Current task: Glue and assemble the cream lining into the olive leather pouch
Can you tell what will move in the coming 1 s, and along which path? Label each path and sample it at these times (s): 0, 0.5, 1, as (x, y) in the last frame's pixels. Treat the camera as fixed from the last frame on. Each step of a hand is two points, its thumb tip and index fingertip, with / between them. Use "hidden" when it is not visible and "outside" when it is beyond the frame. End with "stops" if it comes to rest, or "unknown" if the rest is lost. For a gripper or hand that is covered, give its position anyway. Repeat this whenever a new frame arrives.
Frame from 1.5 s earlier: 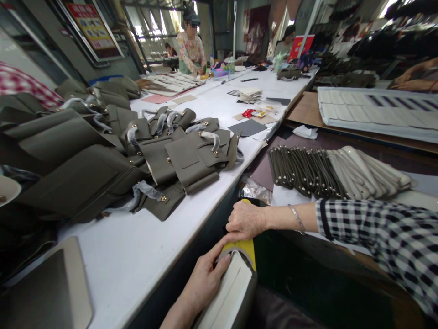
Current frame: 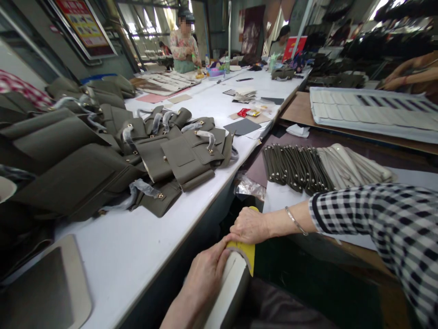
yellow and white scraper: (247, 245) (255, 262) (239, 233)
olive leather pouch with cream lining: (229, 291) (217, 303) (215, 296)
right hand: (228, 238)/(239, 235) (236, 239)/(251, 256) (232, 242)/(226, 239)

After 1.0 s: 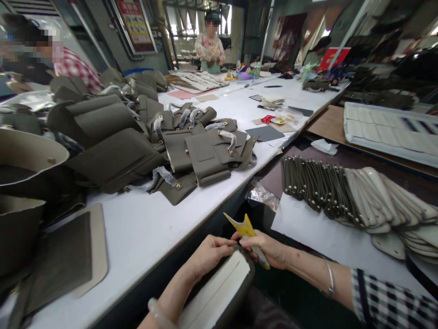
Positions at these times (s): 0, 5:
yellow and white scraper: (250, 238) outside
right hand: (241, 244)/(235, 240) outside

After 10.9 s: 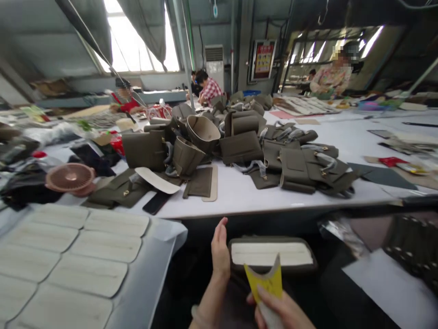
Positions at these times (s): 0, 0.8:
yellow and white scraper: (268, 294) (244, 191)
left hand: (227, 231)/(228, 222) (233, 260)/(228, 245)
right hand: (265, 278)/(256, 297) (244, 194)/(244, 187)

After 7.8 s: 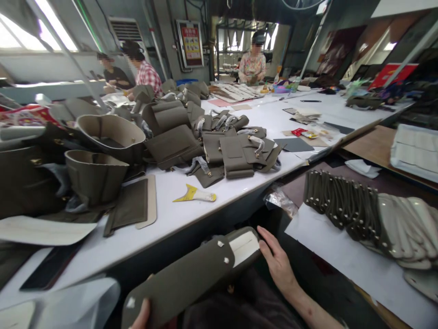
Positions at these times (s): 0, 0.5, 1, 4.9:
olive leather pouch with cream lining: (236, 253) (215, 249) stops
olive oval base panel with studs: hidden (211, 285) (221, 261) (220, 259)
right hand: (261, 240)/(256, 228) (261, 248)/(258, 261) (254, 228)/(258, 239) (252, 231)/(259, 241)

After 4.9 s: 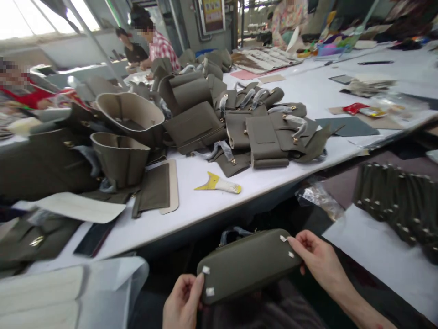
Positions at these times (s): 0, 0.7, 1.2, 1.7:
olive leather pouch with cream lining: (240, 241) (240, 241) (253, 286) (252, 283)
left hand: (203, 276)/(200, 290) (198, 277)/(199, 291) (199, 289)/(228, 273) (241, 304)/(242, 269)
right hand: (288, 237)/(296, 250) (287, 239)/(294, 243) (293, 251)/(265, 248) (255, 300)/(234, 264)

